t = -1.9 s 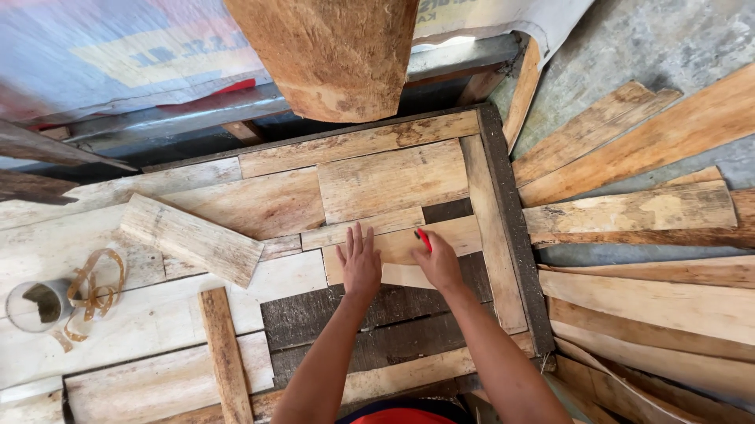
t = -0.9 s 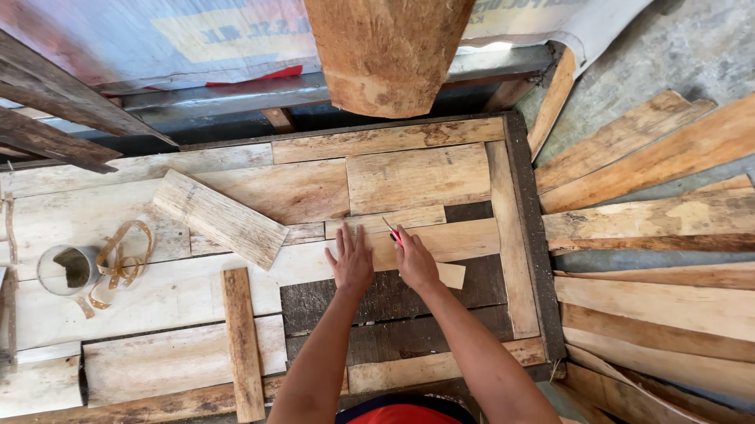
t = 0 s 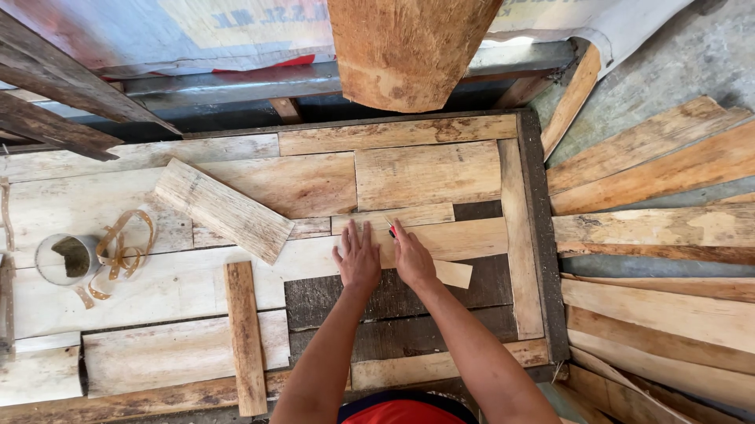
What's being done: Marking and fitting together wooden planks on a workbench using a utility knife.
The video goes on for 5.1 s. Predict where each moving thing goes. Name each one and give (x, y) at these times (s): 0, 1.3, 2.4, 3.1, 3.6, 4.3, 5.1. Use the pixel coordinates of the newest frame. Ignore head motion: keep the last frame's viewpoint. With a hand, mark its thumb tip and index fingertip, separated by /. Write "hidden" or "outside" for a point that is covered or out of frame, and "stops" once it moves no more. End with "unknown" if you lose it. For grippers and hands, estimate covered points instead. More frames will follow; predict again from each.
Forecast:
red utility knife: (393, 232) (388, 233) (389, 234) (412, 252) (422, 253) (439, 214) (414, 174)
small pale veneer piece: (446, 273) (446, 273) (446, 273) (453, 276) (450, 275) (473, 235) (467, 216)
long smooth tan veneer plank: (422, 245) (425, 244) (425, 244) (433, 246) (433, 247) (432, 233) (435, 226)
left hand: (377, 244)/(366, 221) (374, 243)/(357, 214) (374, 244)/(359, 214) (363, 239)/(359, 220) (377, 253)/(379, 236) (405, 233)/(401, 208) (400, 219)/(393, 201)
right hand: (395, 240)/(399, 217) (393, 245)/(392, 220) (392, 245)/(393, 221) (406, 275)/(417, 249) (417, 279)/(428, 252) (436, 231)/(448, 204) (419, 183)/(421, 160)

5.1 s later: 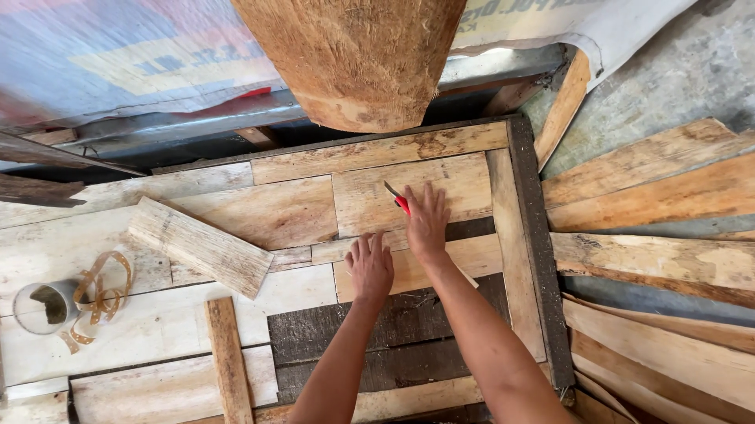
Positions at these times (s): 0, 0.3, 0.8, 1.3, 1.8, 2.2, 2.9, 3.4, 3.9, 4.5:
red utility knife: (400, 201) (401, 203) (412, 203) (427, 198) (429, 199) (440, 196) (426, 225) (408, 236) (407, 236) (414, 235)
left hand: (387, 250)/(379, 231) (386, 241)/(375, 214) (368, 243)/(373, 214) (384, 240)/(379, 213) (384, 240)/(386, 216) (383, 241)/(386, 217) (389, 240)/(385, 217) stops
right hand: (406, 211)/(407, 186) (413, 215)/(407, 187) (425, 210)/(414, 184) (433, 210)/(426, 186) (431, 211)/(428, 186) (435, 207)/(437, 186) (430, 229)/(431, 225) (425, 241)/(411, 228) (426, 240)/(410, 228) (437, 233)/(419, 227)

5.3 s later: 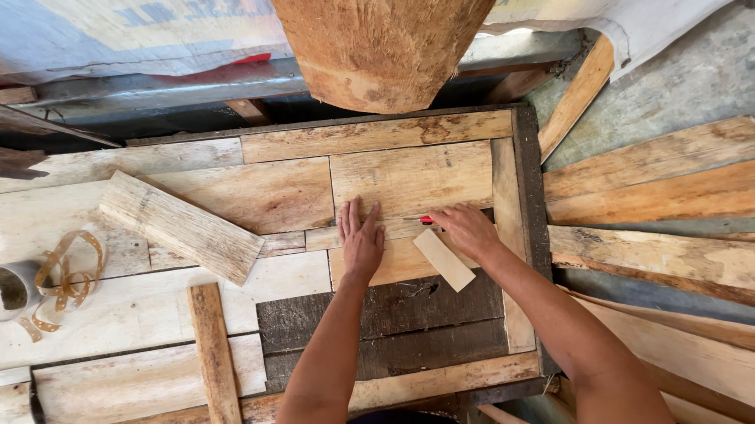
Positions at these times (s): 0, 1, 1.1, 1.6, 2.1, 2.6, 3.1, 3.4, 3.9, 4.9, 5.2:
red utility knife: (426, 220) (443, 217) (444, 218) (452, 216) (446, 216) (440, 215) (449, 260) (445, 258) (421, 236) (495, 227) (500, 227)
small pale veneer piece: (445, 259) (445, 259) (445, 259) (445, 259) (445, 259) (445, 259) (442, 259) (459, 259) (451, 220) stops
thin wood sliver: hidden hidden hidden hidden hidden (417, 211) (389, 333) stops
left hand: (381, 227)/(377, 203) (381, 227)/(377, 202) (381, 227)/(377, 203) (381, 226)/(377, 203) (382, 227)/(378, 202) (381, 225)/(377, 201) (381, 225)/(377, 200) (381, 223)/(377, 198) (379, 219)/(374, 195) (416, 232)/(407, 203) (421, 232)/(414, 204)
right hand: (451, 224)/(431, 211) (467, 221)/(445, 206) (469, 221)/(447, 207) (481, 221)/(459, 207) (453, 221)/(448, 210) (440, 225)/(444, 226) (435, 274)/(454, 259) (452, 271)/(454, 259) (436, 241)/(431, 220) (489, 229)/(492, 219) (493, 227)/(493, 220)

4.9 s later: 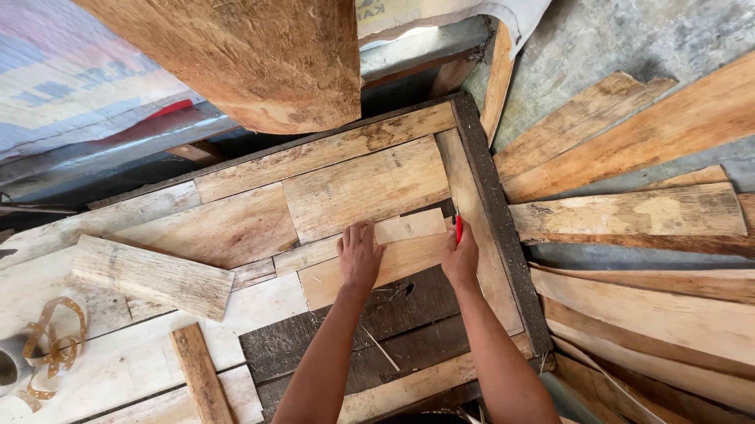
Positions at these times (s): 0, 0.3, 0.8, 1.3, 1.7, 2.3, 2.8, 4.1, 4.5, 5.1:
red utility knife: (458, 227) (463, 226) (466, 223) (467, 224) (468, 224) (468, 223) (467, 224) (419, 230) (415, 228) (412, 228)
small pale veneer piece: (410, 226) (415, 225) (421, 219) (424, 218) (428, 217) (427, 217) (420, 216) stops
left hand: (385, 247)/(370, 221) (390, 245)/(377, 220) (396, 240)/(382, 217) (399, 238)/(386, 217) (402, 239)/(388, 213) (399, 243)/(394, 219) (405, 251)/(401, 227) (399, 251)/(393, 223) stops
right hand: (453, 230)/(454, 220) (456, 227)/(455, 221) (460, 227)/(458, 219) (460, 228)/(460, 216) (460, 226)/(464, 215) (459, 227)/(464, 216) (457, 228)/(460, 219) (417, 237)/(418, 231) (412, 237)/(414, 231) (410, 233)/(411, 229)

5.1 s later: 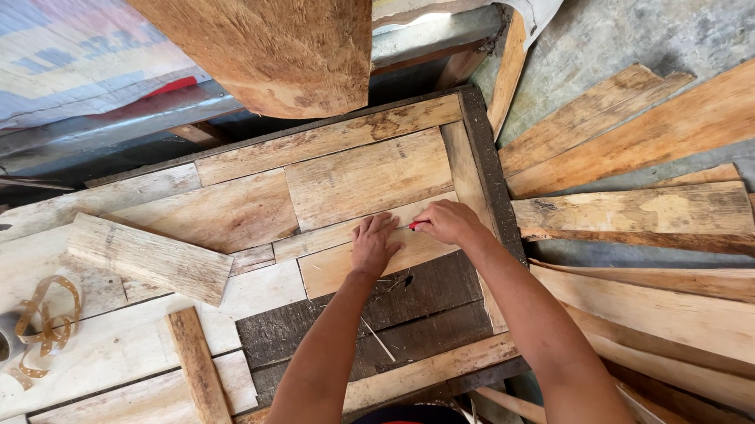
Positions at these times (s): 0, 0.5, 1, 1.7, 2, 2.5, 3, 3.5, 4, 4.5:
red utility knife: (416, 224) (425, 226) (423, 245) (433, 227) (423, 245) (385, 301) (361, 335) (347, 346) (340, 350) (339, 348)
small pale veneer piece: (422, 211) (422, 211) (425, 225) (433, 215) (397, 237) (367, 326) (346, 356) (340, 356) stops
long smooth tan veneer plank: (382, 257) (382, 257) (387, 266) (389, 263) (392, 271) stops
left hand: (404, 248)/(397, 218) (403, 249)/(398, 220) (386, 257)/(381, 238) (395, 256)/(386, 238) (393, 242)/(391, 217) (357, 298)/(357, 283) (332, 337)/(326, 331) (337, 355)/(330, 330) stops
right hand: (414, 230)/(415, 225) (424, 231)/(424, 226) (422, 252)/(422, 242) (429, 235)/(438, 230) (417, 256)/(420, 251) (365, 330)/(376, 310) (350, 350)/(361, 345) (351, 361)/(351, 333) (347, 364)/(344, 332) (346, 365)/(345, 333)

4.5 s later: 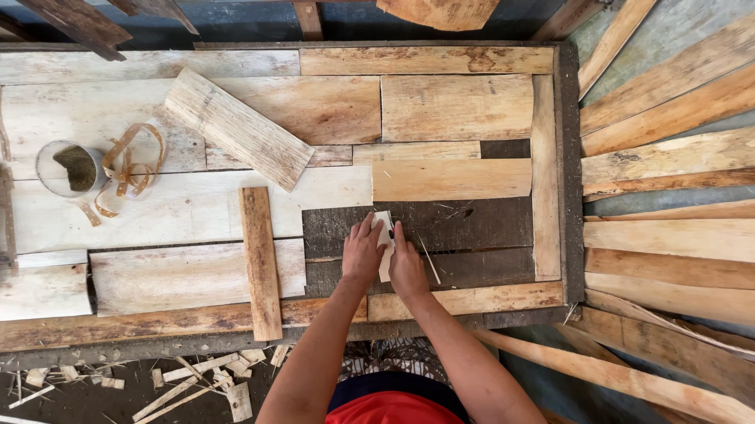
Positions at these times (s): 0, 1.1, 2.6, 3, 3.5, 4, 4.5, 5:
red utility knife: (392, 233) (406, 240) (406, 233) (407, 239) (407, 241) (407, 244) (408, 251) (410, 264)
small pale veneer piece: (385, 245) (396, 238) (399, 229) stops
left hand: (385, 246)/(379, 220) (393, 249)/(395, 225) stops
right hand: (396, 250)/(401, 220) (406, 256)/(417, 230) (405, 251)/(418, 222) (405, 259)/(418, 229) (405, 261)/(417, 231) (406, 264)/(419, 235) (406, 273)/(418, 242) (407, 289)/(419, 258)

